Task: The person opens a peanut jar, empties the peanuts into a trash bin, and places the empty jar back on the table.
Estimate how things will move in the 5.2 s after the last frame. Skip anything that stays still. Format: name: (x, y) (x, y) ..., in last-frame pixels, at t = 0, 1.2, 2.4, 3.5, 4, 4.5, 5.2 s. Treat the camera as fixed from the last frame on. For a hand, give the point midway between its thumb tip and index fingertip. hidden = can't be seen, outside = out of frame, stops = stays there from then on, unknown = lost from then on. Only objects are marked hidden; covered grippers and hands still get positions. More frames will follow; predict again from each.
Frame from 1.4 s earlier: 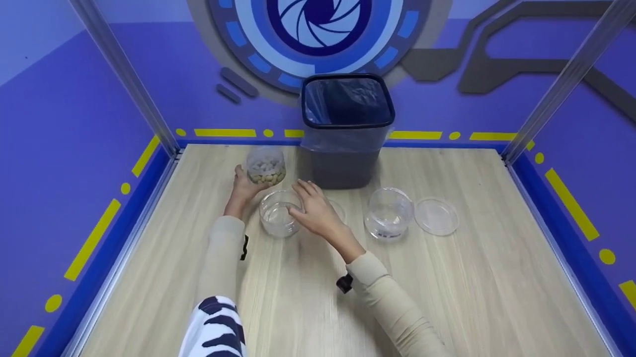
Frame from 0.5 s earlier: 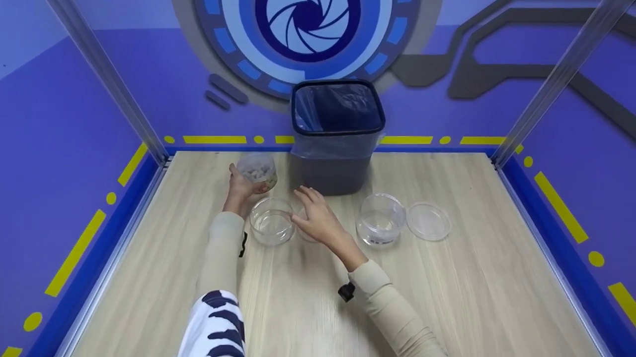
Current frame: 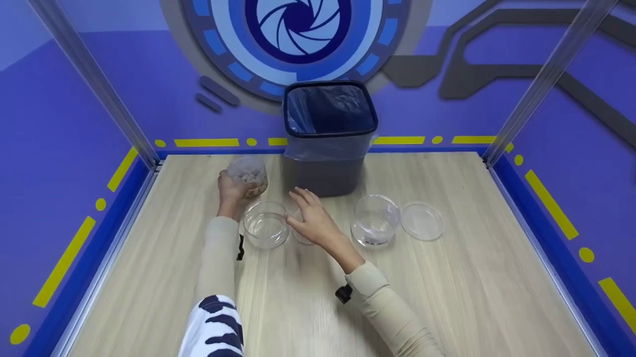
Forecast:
clear plastic peanut jar: (246, 178) (230, 176) (299, 209) (303, 220) stops
clear round jar lid: (246, 169) (230, 167) (322, 204) (321, 218) stops
left hand: (245, 180) (232, 180) (318, 222) stops
right hand: (293, 207) (302, 206) (318, 203) (317, 224) stops

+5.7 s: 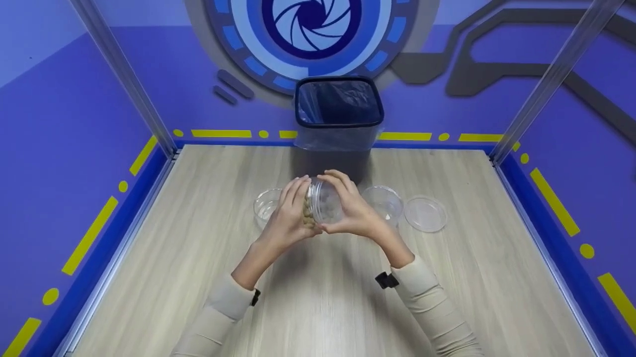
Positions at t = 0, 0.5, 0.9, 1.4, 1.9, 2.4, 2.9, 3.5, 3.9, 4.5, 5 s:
clear plastic peanut jar: (307, 202) (300, 195) (282, 187) (258, 186) (247, 187) (244, 188) (244, 191) (240, 197) stops
clear round jar lid: (327, 201) (334, 196) (332, 198) (318, 207) (292, 204) (285, 190) (283, 176) stops
left hand: (321, 209) (302, 201) (282, 192) (259, 192) (246, 193) (245, 194) (244, 198) (241, 206) stops
right hand: (323, 206) (328, 198) (329, 200) (318, 211) (303, 205) (295, 189) (290, 179) (292, 175) (288, 182) (292, 189) (296, 187)

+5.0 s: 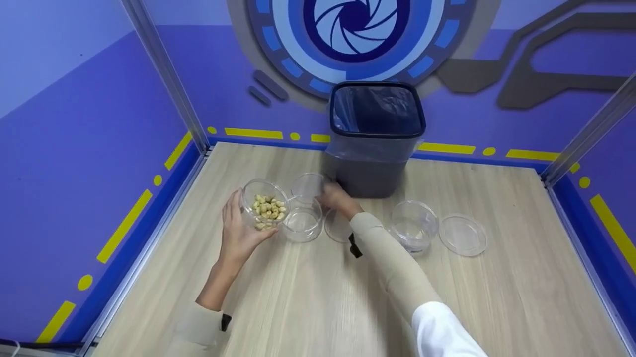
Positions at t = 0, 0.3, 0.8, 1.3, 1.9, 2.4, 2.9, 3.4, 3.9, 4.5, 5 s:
clear plastic peanut jar: (264, 205) (275, 202) (297, 197) (315, 191) (318, 189) (321, 175) (344, 129) (351, 101) (342, 83) stops
left hand: (265, 213) (273, 209) (295, 202) (313, 198) (316, 198) (321, 181) (345, 137) (357, 104) (347, 89) stops
right hand: (324, 194) (333, 193) (392, 179) (429, 134) (420, 133) (422, 131) (426, 131) stops

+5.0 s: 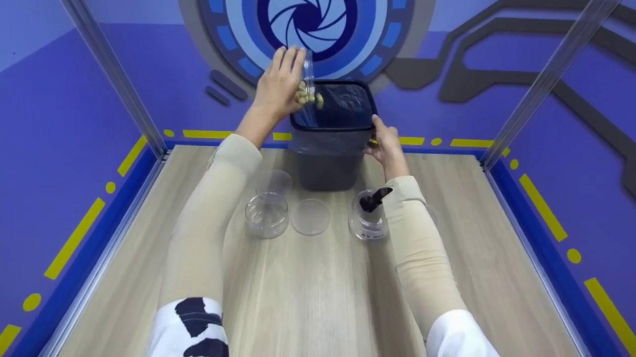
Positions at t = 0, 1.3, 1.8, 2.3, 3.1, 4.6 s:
clear plastic peanut jar: (303, 78) (309, 79) (307, 84) (306, 82) (303, 82) (312, 89)

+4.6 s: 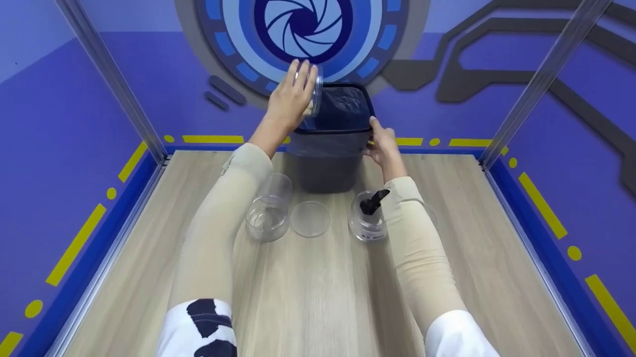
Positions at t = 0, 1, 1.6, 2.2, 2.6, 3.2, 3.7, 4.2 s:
clear plastic peanut jar: (309, 92) (313, 93) (309, 87) (282, 95) (253, 117) (227, 168) (228, 189) (232, 189)
left hand: (315, 93) (319, 90) (315, 89) (284, 99) (256, 124) (231, 169) (229, 190) (231, 195)

